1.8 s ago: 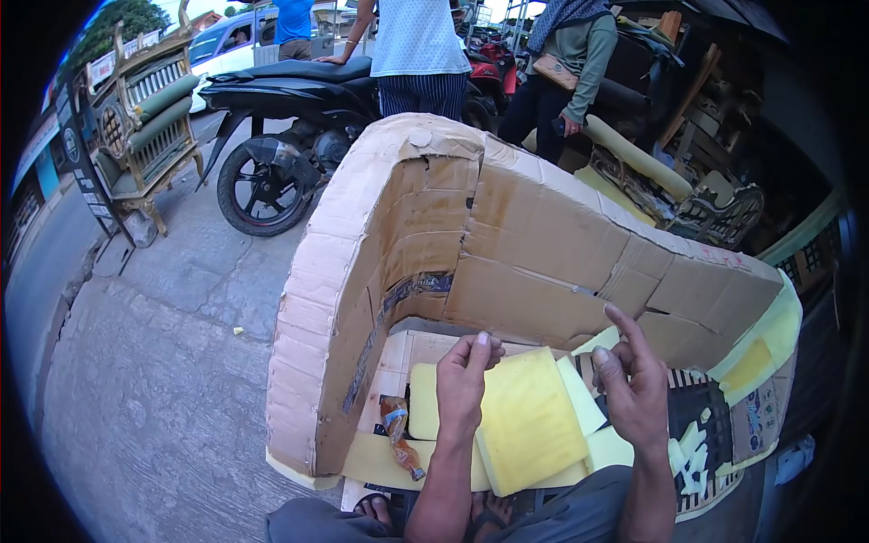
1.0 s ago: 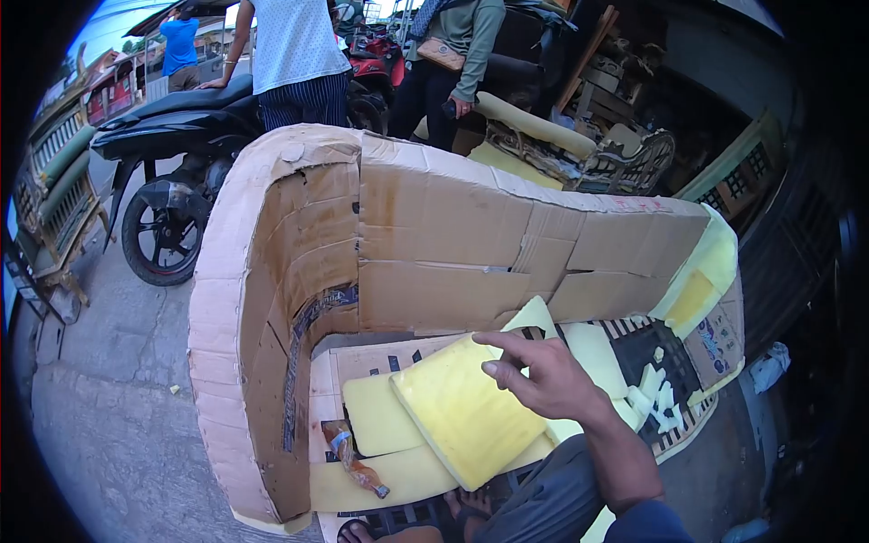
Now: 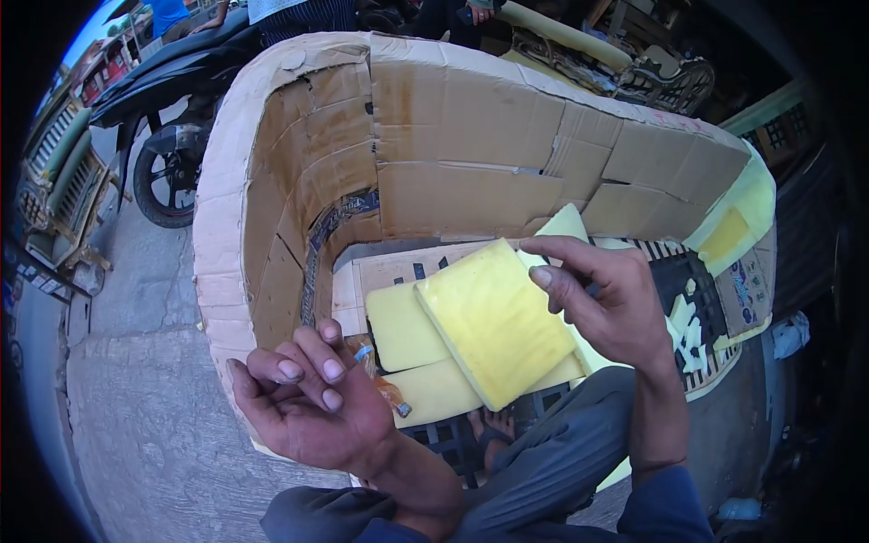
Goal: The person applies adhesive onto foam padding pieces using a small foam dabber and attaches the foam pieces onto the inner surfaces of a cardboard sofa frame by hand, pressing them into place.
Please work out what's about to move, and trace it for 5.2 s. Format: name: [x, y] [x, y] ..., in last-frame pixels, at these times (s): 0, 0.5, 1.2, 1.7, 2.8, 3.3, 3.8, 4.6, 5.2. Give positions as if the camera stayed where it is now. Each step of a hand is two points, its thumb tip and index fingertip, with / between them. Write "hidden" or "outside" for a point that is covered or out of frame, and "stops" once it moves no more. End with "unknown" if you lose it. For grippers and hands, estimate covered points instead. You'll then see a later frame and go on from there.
thick yellow foam pad: [496, 323] [496, 322] [477, 244] [416, 255] [358, 217] [338, 234] [343, 228] [350, 221] [359, 227]
left hand: [233, 360]/[288, 375] [332, 307]/[356, 287] [469, 294]/[442, 244] [361, 285]/[337, 255] [361, 276]/[318, 269] [343, 300]/[304, 297] [357, 283]/[316, 281] [346, 274]/[308, 273] [363, 287]/[317, 286]
right hand: [544, 270]/[534, 243] [544, 294]/[559, 281] [556, 254]/[534, 248] [498, 284]/[501, 248] [417, 240]/[430, 222] [407, 229]/[416, 209] [405, 238]/[417, 221] [412, 237]/[424, 219] [422, 241]/[434, 224]

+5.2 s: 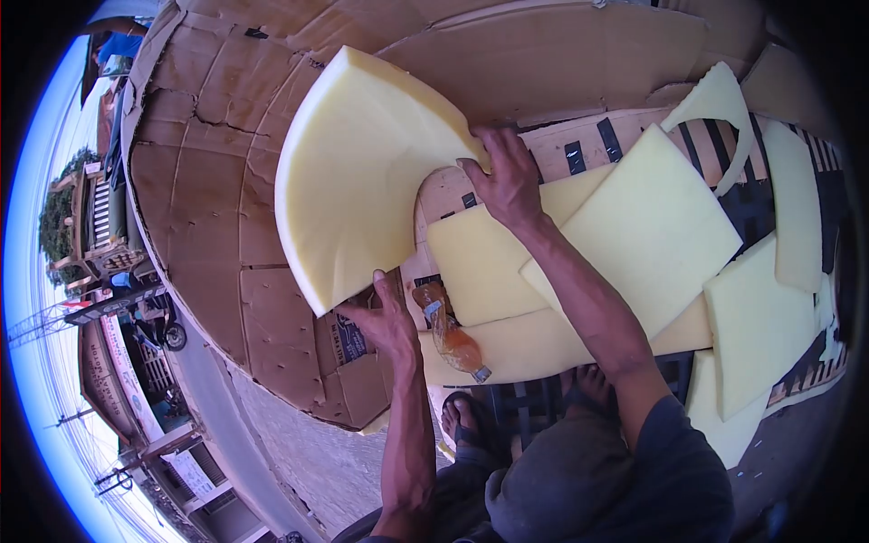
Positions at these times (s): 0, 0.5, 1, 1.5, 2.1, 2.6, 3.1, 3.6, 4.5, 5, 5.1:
thick yellow foam pad: [364, 170] [359, 172] [355, 167] [350, 165] [350, 165] [356, 165] [349, 162] [352, 168] [334, 172] [341, 163] [342, 161]
left hand: [379, 270]/[327, 281] [349, 264]/[317, 269] [338, 259]/[317, 258] [339, 264]/[313, 264] [343, 265]/[311, 265] [341, 268]/[325, 277] [357, 203]/[333, 162] [299, 181]/[287, 143] [115, 206]/[128, 192] stops
right hand: [466, 159]/[474, 129] [445, 150]/[451, 123] [439, 145]/[448, 118] [444, 159]/[472, 143] [435, 153]/[442, 144] [387, 232]/[401, 214] [389, 251]/[390, 227] [390, 195]/[384, 161] [282, 185]/[256, 148] [292, 209]/[289, 161] [298, 209]/[295, 161]

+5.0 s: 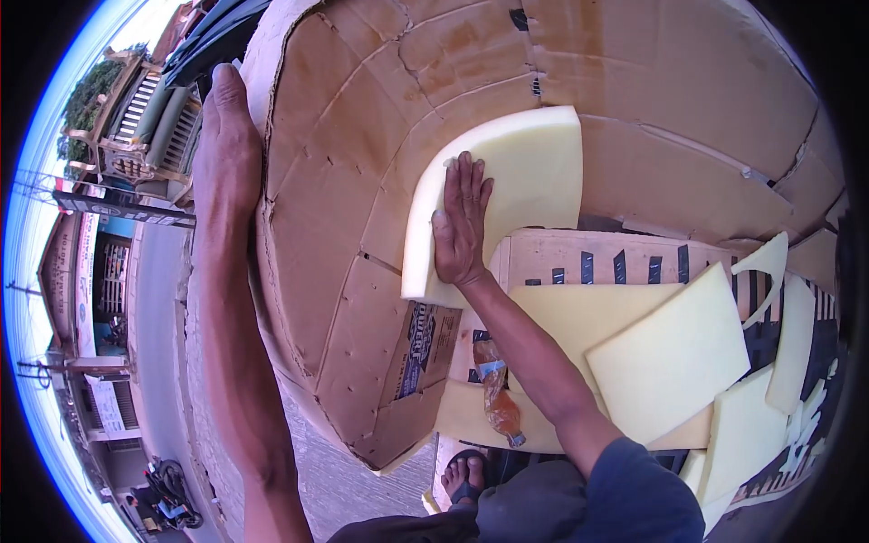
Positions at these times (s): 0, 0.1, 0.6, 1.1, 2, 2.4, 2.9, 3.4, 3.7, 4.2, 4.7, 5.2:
thick yellow foam pad: [482, 190] [484, 188] [493, 210] stops
square foam pad with a dimpled side: [672, 356] [672, 356] [672, 356] [672, 356] [672, 356] [663, 359] [501, 114] [408, 56] [422, 60] [417, 58] [428, 54] [440, 41]
left hand: [239, 62]/[238, 69] [242, 57]/[239, 67] [227, 70]/[219, 74] [240, 123]/[222, 108] [237, 131]/[217, 109] [501, 368]/[452, 302] [420, 412]/[359, 296] [347, 275]/[270, 247] [372, 268]/[308, 245] [377, 245]/[299, 216] [375, 235]/[304, 209] [379, 212]/[327, 201]
right hand: [436, 213]/[459, 162] [447, 218]/[468, 165] [490, 320]/[501, 285] [651, 420]/[641, 421] [670, 405]/[687, 388] [701, 415]/[703, 394] [801, 345]/[801, 260] [593, 110]/[621, 82] [550, 103]/[584, 87] [543, 91]/[585, 79] [560, 104]/[590, 90] [568, 108]/[599, 106]

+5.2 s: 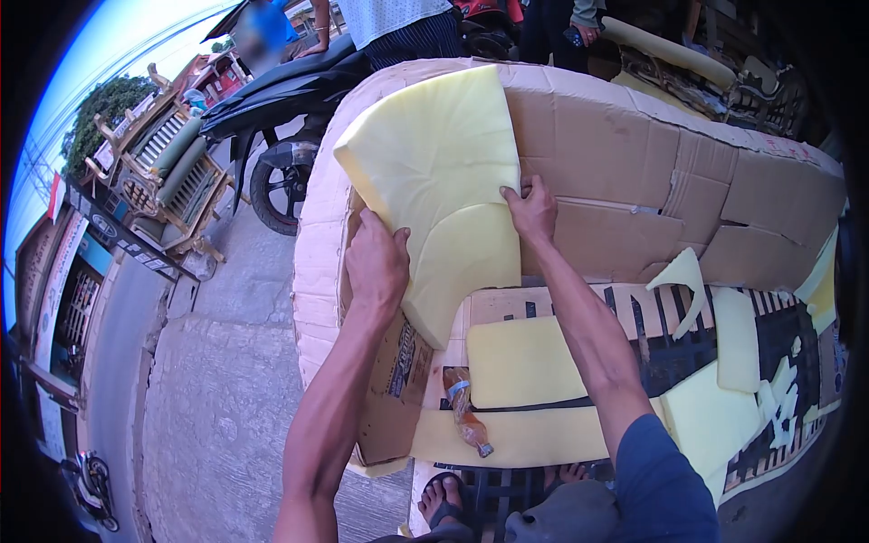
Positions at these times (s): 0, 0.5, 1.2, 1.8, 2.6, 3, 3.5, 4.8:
square foam pad with a dimpled side: [432, 149] [439, 146] [437, 147] [450, 141] [487, 166] [498, 376] stops
crumpled plastic bottle of amber glue: [466, 413] [466, 413] [466, 413] [466, 413] [475, 401] [658, 420] [569, 336] [520, 361]
small foam dabber: hidden hidden hidden hidden [768, 399] [768, 399] [768, 399] [552, 364]
left hand: [403, 229]/[376, 219] [404, 221]/[372, 208] [405, 225]/[380, 226] [408, 174]/[384, 146] [461, 189]/[493, 117] [574, 448]/[580, 411] [572, 319]/[567, 308] [583, 366]/[576, 356]
right hand: [503, 188]/[522, 186] [512, 186]/[532, 183] [521, 190]/[541, 168] [431, 237]/[414, 194] [484, 431]/[486, 392] [657, 441]/[672, 411] [724, 379]/[730, 367] [593, 373]/[591, 349]

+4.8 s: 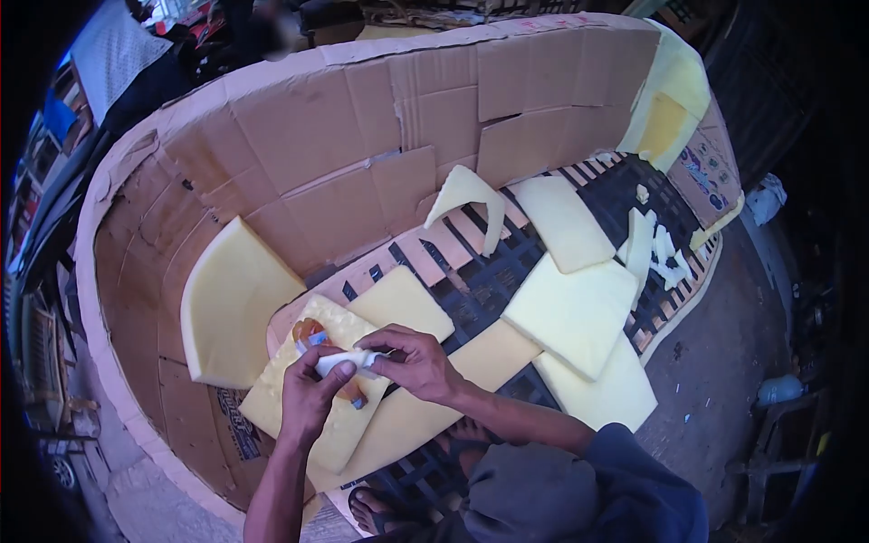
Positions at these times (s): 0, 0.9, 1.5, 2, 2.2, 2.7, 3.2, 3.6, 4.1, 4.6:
thick yellow foam pad: [234, 301] [228, 299] [309, 339] [243, 295] [232, 294] [235, 281] [238, 285] [234, 288] stops
small foam dabber: [348, 361] [409, 397] stops
left hand: [353, 362]/[347, 353] [214, 359]/[189, 345] [287, 422]/[284, 409] [215, 337]/[201, 325] [201, 324]/[190, 314] [201, 326]/[190, 307] [257, 343]/[255, 323] [256, 346]/[256, 325] [260, 246]/[253, 218] [256, 237]/[253, 211]
right hand: [373, 360]/[360, 337] [229, 257]/[211, 234] [381, 313]/[370, 305] [275, 288]/[268, 277] [251, 272]/[244, 259] [268, 236]/[274, 202] [293, 296]/[296, 274] [299, 278]/[300, 262] [308, 290]/[317, 286] [314, 286]/[314, 282]

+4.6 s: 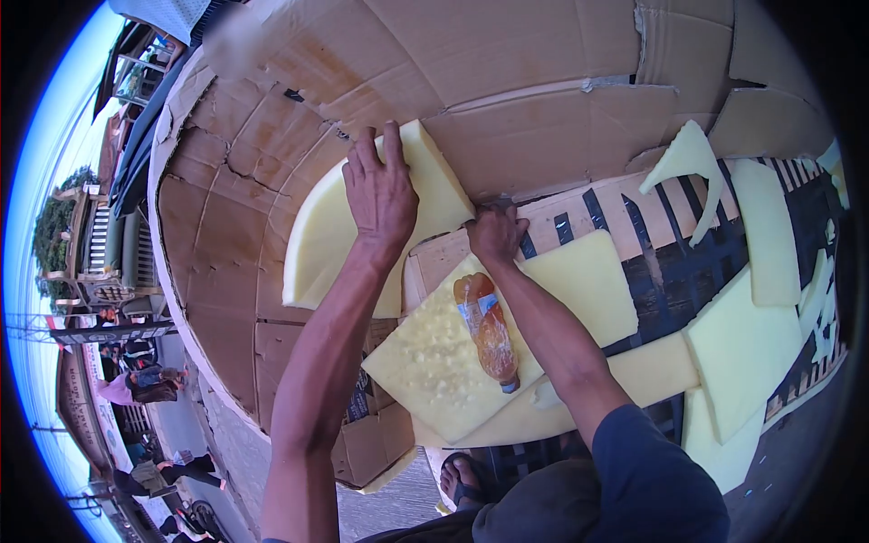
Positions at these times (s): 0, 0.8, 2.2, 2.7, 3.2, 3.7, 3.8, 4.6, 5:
left hand: [405, 164]/[402, 130] [390, 266]/[402, 231] [397, 295]/[399, 286] [356, 250]/[345, 218] [329, 261]/[309, 257] [330, 267]/[308, 261] [330, 261]/[310, 253] [203, 282]/[178, 261] [164, 303]/[160, 289]
right hand: [478, 223]/[479, 217] [474, 222]/[480, 213] [467, 232]/[473, 225] [479, 235]/[490, 213] [395, 312]/[398, 286] [403, 291]/[401, 284] [400, 296]/[399, 285] [400, 288]/[399, 271] [391, 268]/[401, 240]

